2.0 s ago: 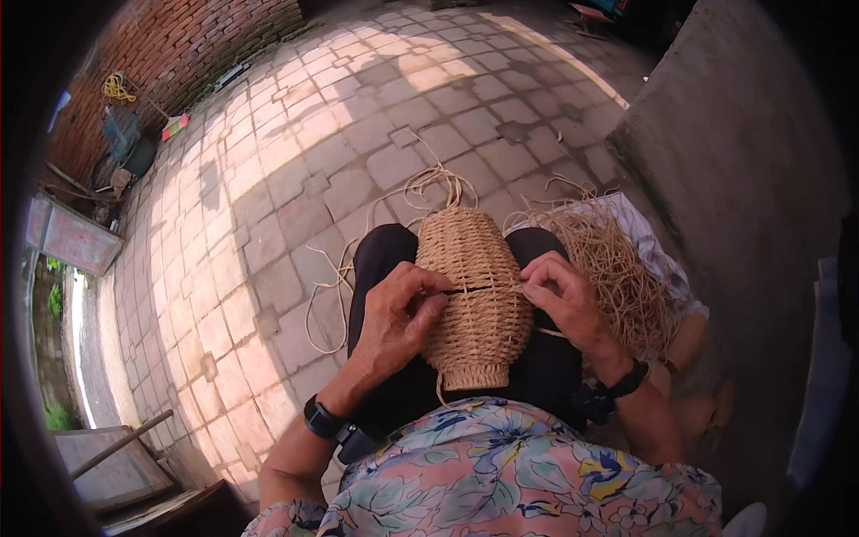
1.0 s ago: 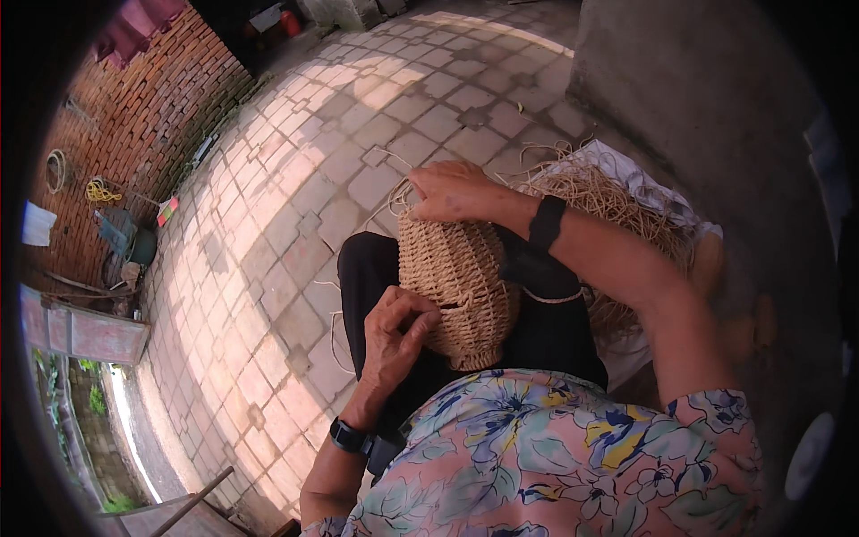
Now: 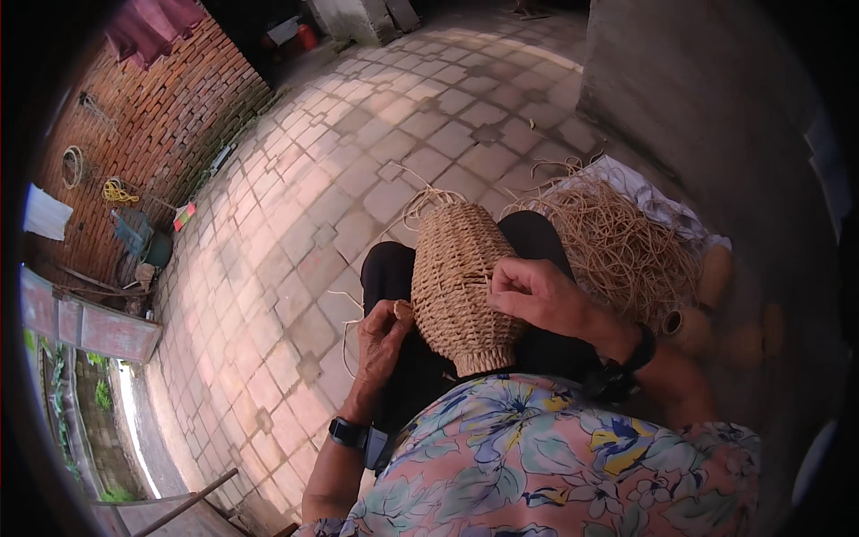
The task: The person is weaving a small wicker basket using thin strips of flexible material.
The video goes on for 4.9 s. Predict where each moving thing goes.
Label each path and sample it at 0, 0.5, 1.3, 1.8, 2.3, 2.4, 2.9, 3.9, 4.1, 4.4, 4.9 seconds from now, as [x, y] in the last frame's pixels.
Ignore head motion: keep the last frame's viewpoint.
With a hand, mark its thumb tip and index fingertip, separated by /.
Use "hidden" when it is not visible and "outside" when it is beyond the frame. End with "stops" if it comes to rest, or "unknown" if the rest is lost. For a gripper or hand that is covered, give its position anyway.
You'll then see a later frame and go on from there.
woven wicker basket: [466, 285] [461, 283] [458, 281] [464, 281] [456, 285] [450, 288] [447, 289] [452, 292] [454, 290] [455, 284] [451, 276]
twisted straw weaving cord: [481, 278] [520, 268] [532, 263] hidden hidden hidden hidden [496, 286] [517, 282] stops
left hand: [407, 314]/[406, 315] [410, 309]/[407, 308] [413, 314]/[410, 305] [410, 308]/[410, 302] [418, 306]/[411, 299] [418, 307]/[411, 299] [422, 305]/[414, 297] [409, 305]/[412, 283] [405, 308]/[406, 284] [402, 304]/[398, 270] [416, 265]/[399, 248]
right hand: [495, 296]/[506, 295] [535, 270]/[536, 277] [558, 220]/[554, 227] [458, 191]/[452, 198] [474, 220]/[476, 212] [467, 263]/[469, 257] [462, 285]/[455, 277] [510, 281]/[525, 290] [509, 246]/[509, 248] [501, 249]/[491, 237] [474, 240]/[480, 233]

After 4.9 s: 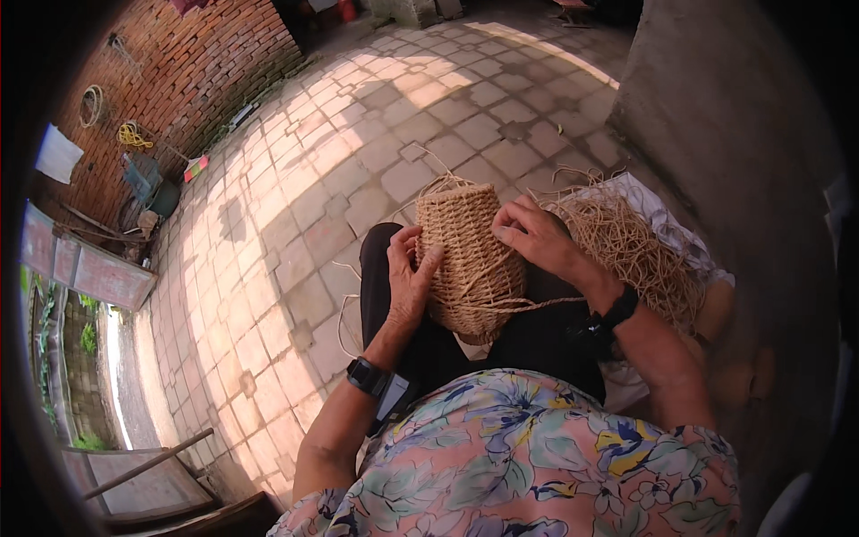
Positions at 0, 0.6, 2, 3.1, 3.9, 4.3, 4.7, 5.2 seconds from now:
woven wicker basket: [470, 262] [469, 256] [472, 260] [467, 259] [459, 262] [456, 261] [465, 274] [461, 282]
twisted straw weaving cord: [523, 306] [477, 299] [413, 241] [548, 310] stops
left hand: [437, 245]/[420, 226] [446, 220]/[425, 203] [393, 249]/[395, 276] [428, 275]/[424, 275] [431, 275]/[429, 272] [437, 279]/[429, 280] [418, 275]/[422, 289] [391, 281]/[385, 300]
right hand: [500, 230]/[505, 224] [503, 321]/[511, 315] [507, 233]/[508, 223] [531, 248]/[539, 249] [514, 251]/[517, 245] [506, 251]/[509, 244] [504, 226]/[504, 219] [567, 168]/[562, 149]

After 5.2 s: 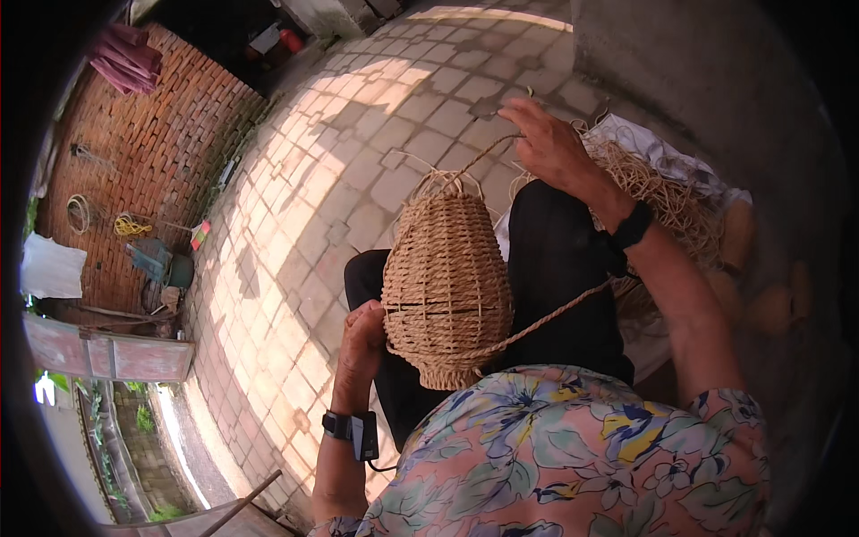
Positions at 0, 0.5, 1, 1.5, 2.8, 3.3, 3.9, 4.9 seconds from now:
woven wicker basket: [447, 289] [443, 289] [442, 290] [307, 257] [247, 264] [477, 284] [478, 274] [528, 280]
twisted straw weaving cord: [544, 320] [544, 320] [544, 320] [437, 306] [315, 345] [462, 355] stops
left hand: [378, 308]/[377, 327] [362, 312]/[384, 300] [368, 310]/[368, 326] [253, 302]/[272, 290] [231, 305]/[239, 307] [462, 287]/[466, 294] [417, 325]/[420, 321] [425, 302]/[420, 290]
right hand: [520, 139]/[508, 121] [526, 205]/[523, 197] [524, 222]/[521, 219] [537, 255]/[539, 252] [507, 198]/[509, 198] [483, 200]/[487, 201] [484, 222]/[479, 214] [545, 240]/[551, 225]

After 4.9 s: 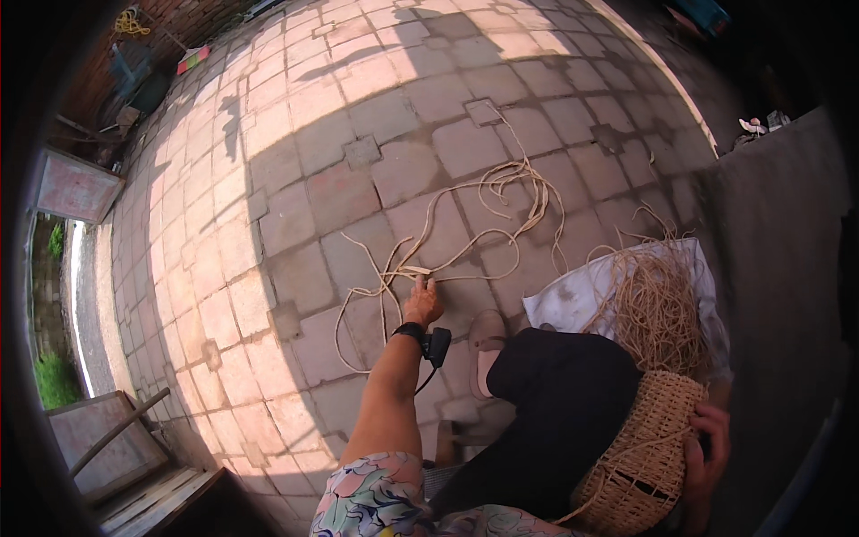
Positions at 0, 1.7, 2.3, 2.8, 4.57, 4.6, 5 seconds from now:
woven wicker basket: [647, 454] [649, 448] [636, 444] [629, 437] [599, 454] stops
long loose straw strip: [389, 289] [389, 289] [394, 309] [394, 305] [493, 339] [494, 339] [486, 349]
left hand: [433, 302]/[431, 282] [418, 370]/[410, 355] [407, 379]/[401, 376] [414, 369]/[405, 371] [565, 452]/[570, 433] [565, 452]/[570, 434] [570, 462]/[575, 442]
right hand: [691, 444]/[696, 428] [704, 432]/[703, 415] [694, 423]/[693, 405] [684, 412]/[683, 395] [703, 372]/[685, 364] [699, 374]/[680, 365] [669, 379]/[656, 363]

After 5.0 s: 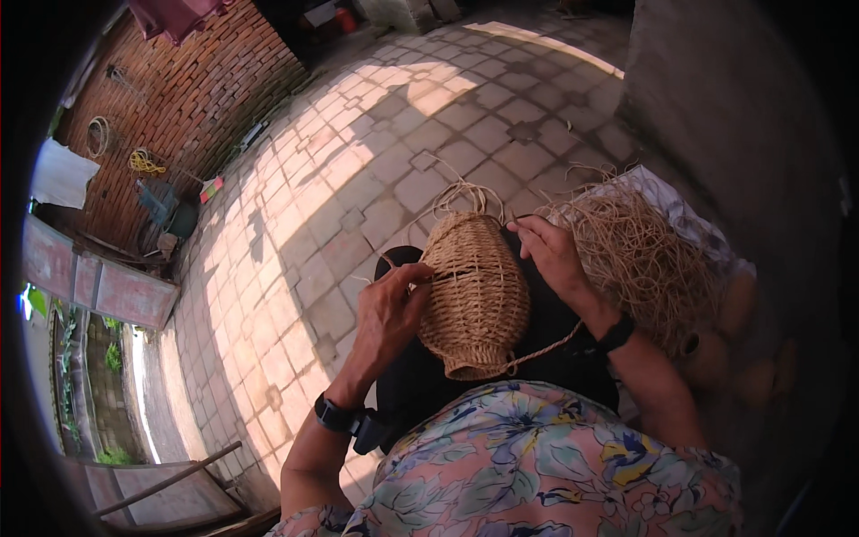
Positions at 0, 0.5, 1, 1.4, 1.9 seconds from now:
twisted straw weaving cord: [550, 348] [550, 348] [550, 348] [550, 348] [535, 361]
left hand: [425, 287]/[427, 276] [424, 290]/[424, 278] [420, 292]/[422, 278] [428, 291]/[432, 278] [417, 298]/[413, 295]
right hand: [522, 230]/[514, 228] [521, 238]/[518, 239] [520, 239]/[517, 241] [518, 240]/[515, 240] [537, 276]/[534, 274]

